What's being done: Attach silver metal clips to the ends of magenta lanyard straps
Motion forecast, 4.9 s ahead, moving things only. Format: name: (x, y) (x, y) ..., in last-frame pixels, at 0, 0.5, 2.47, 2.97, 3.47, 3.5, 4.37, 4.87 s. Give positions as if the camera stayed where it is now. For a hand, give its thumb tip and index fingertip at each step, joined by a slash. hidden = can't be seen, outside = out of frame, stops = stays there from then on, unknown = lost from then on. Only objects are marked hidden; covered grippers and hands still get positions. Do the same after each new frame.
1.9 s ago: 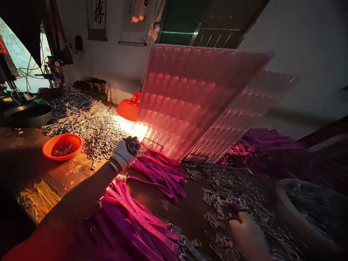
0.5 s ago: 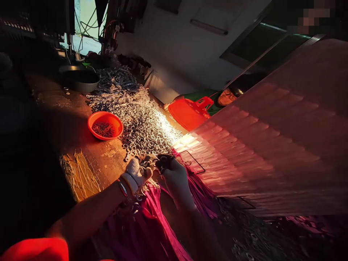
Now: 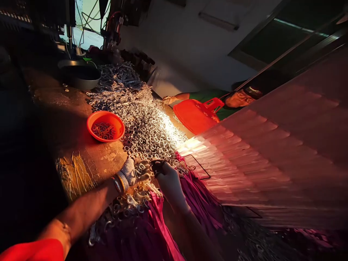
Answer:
handful of silver metal rings: (141, 170) (139, 167) hidden hidden (139, 166) (142, 168) (272, 260) hidden
left hand: (137, 158)/(146, 160) (136, 158)/(140, 155) unknown
right hand: (156, 171)/(151, 164) (152, 162)/(148, 158) (131, 170)/(127, 170) (135, 167)/(132, 165) (159, 164)/(155, 164) (161, 164)/(156, 164) outside outside

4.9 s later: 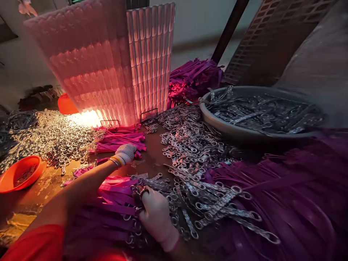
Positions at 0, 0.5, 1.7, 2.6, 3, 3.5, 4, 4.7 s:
magenta lanyard strap: hidden (121, 149) (104, 176) (102, 170) (96, 182) hidden hidden hidden
silver patterned clip piece: hidden hidden hidden hidden (117, 184) (137, 183) hidden hidden
silver patterned clip piece: hidden hidden hidden hidden hidden hidden (121, 180) (116, 191)
left hand: (138, 154)/(136, 153) (144, 160)/(141, 157) (108, 193)/(109, 195) (109, 189)/(108, 196) (73, 178)/(79, 180) (128, 179)/(128, 185) unknown
right hand: (145, 206)/(139, 200) (144, 205)/(139, 200) (124, 200)/(121, 199) (122, 196)/(124, 198) (115, 195)/(120, 194) (172, 168)/(171, 168) (125, 184)/(115, 177) (129, 200)/(122, 194)

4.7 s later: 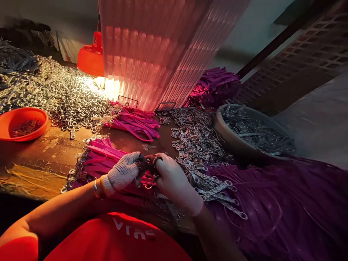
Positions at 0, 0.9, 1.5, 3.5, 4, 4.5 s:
magenta lanyard strap: hidden hidden (137, 144) (126, 149) (126, 152) hidden
silver patterned clip piece: (150, 162) (171, 158) (147, 157) (169, 168) (167, 167) hidden
silver patterned clip piece: hidden hidden hidden hidden (225, 180) (147, 192)
right hand: (159, 172)/(151, 166) (182, 159)/(175, 157) (159, 166)/(154, 163) (182, 178)/(180, 172) (222, 182)/(219, 179) (152, 199)/(142, 185)

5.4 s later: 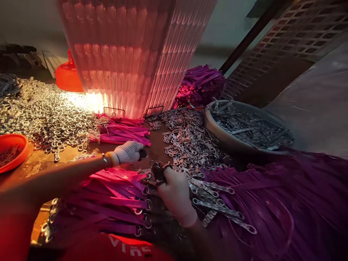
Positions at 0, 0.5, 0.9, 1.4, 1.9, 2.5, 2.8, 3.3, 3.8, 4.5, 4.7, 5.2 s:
handful of silver metal rings: hidden hidden hidden (112, 194) hidden hidden hidden (130, 168) (131, 177) (123, 178) hidden hidden
magenta lanyard strap: hidden (113, 139) (116, 156) (108, 162) (111, 161) (113, 167) (119, 169) hidden hidden hidden hidden hidden
silver patterned clip piece: (154, 167) (143, 174) (131, 165) (131, 175) (130, 174) (140, 171) (160, 180) (161, 178) hidden hidden hidden hidden
silver patterned clip piece: hidden hidden hidden hidden hidden hidden hidden hidden (163, 163) (137, 169) (144, 174) (146, 163)
left hand: (142, 156)/(143, 159) (147, 145)/(145, 143) (128, 159)/(122, 167) (128, 172)/(122, 181) (127, 175)/(124, 184) unknown
right hand: (157, 176)/(156, 181) (152, 185)/(145, 179) (141, 174)/(133, 171) (140, 185)/(135, 185) (142, 185)/(136, 181) (141, 184)/(139, 180) (176, 181)/(174, 177) (174, 166)/(173, 166) (165, 160)/(159, 155) (140, 173)/(137, 171) (148, 167)/(145, 156) (148, 170)/(146, 177)

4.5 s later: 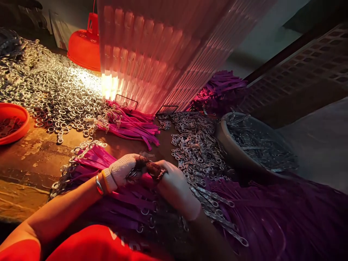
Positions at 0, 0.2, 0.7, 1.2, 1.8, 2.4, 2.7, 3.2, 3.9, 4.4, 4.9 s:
handful of silver metal rings: (134, 175) hidden hidden hidden hidden hidden hidden (129, 174) (131, 196) (134, 177) (129, 177)
magenta lanyard strap: hidden hidden hidden (130, 131) (129, 150) (125, 149) (133, 164) hidden hidden hidden hidden
silver patterned clip piece: (149, 167) (158, 174) (159, 163) (151, 164) (144, 165) (141, 170) (152, 173) (163, 182) hidden hidden hidden
silver patterned clip piece: hidden hidden hidden hidden hidden hidden hidden hidden (158, 187) (159, 167) (158, 170)
left hand: (148, 161)/(145, 169) (154, 163)/(148, 171) (155, 157)/(154, 164) (169, 145)/(167, 144) (148, 171)/(138, 177) (143, 173)/(135, 180) (120, 155)/(120, 158) (143, 156)/(149, 169) (154, 184)/(146, 186) (150, 163)/(144, 170) (156, 147)/(153, 145)
right hand: (153, 172)/(149, 169) (164, 168)/(161, 155) (160, 170)/(157, 176) (159, 179)/(154, 176) (153, 179)/(148, 176) (148, 183)/(144, 180) (157, 187)/(154, 184) (178, 169)/(174, 168) (158, 179)/(154, 166) (156, 175)/(157, 180) (159, 178)/(151, 175)

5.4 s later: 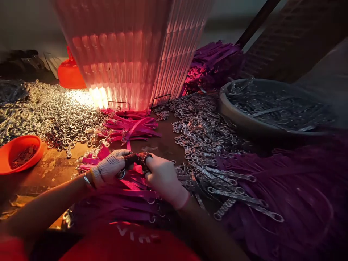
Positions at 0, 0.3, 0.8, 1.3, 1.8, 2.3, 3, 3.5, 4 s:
handful of silver metal rings: (121, 173) hidden hidden hidden (132, 171) (129, 174) (124, 179) (127, 180) hidden
magenta lanyard strap: (130, 136) (128, 148) (128, 150) (130, 158) hidden hidden hidden hidden hidden
silver patterned clip piece: (140, 158) (142, 166) (141, 169) (167, 172) (170, 176) hidden hidden hidden hidden
silver patterned clip piece: hidden hidden hidden hidden hidden (134, 163) (137, 160) (137, 162) (142, 157)
left hand: (137, 156)/(131, 165) (136, 173)/(136, 177) (138, 170)/(134, 178) (102, 149)/(104, 148) (138, 154)/(145, 157) (137, 167)/(136, 158) (132, 160)/(135, 165) (138, 161)/(139, 167) (138, 164)/(138, 170)
right hand: (149, 168)/(143, 166) (155, 176)/(150, 174) (151, 179)/(146, 176) (173, 178)/(167, 175) (200, 166)/(194, 165) (143, 174)/(135, 167) (139, 156)/(136, 147) (141, 161)/(132, 155) (157, 167)/(150, 168)

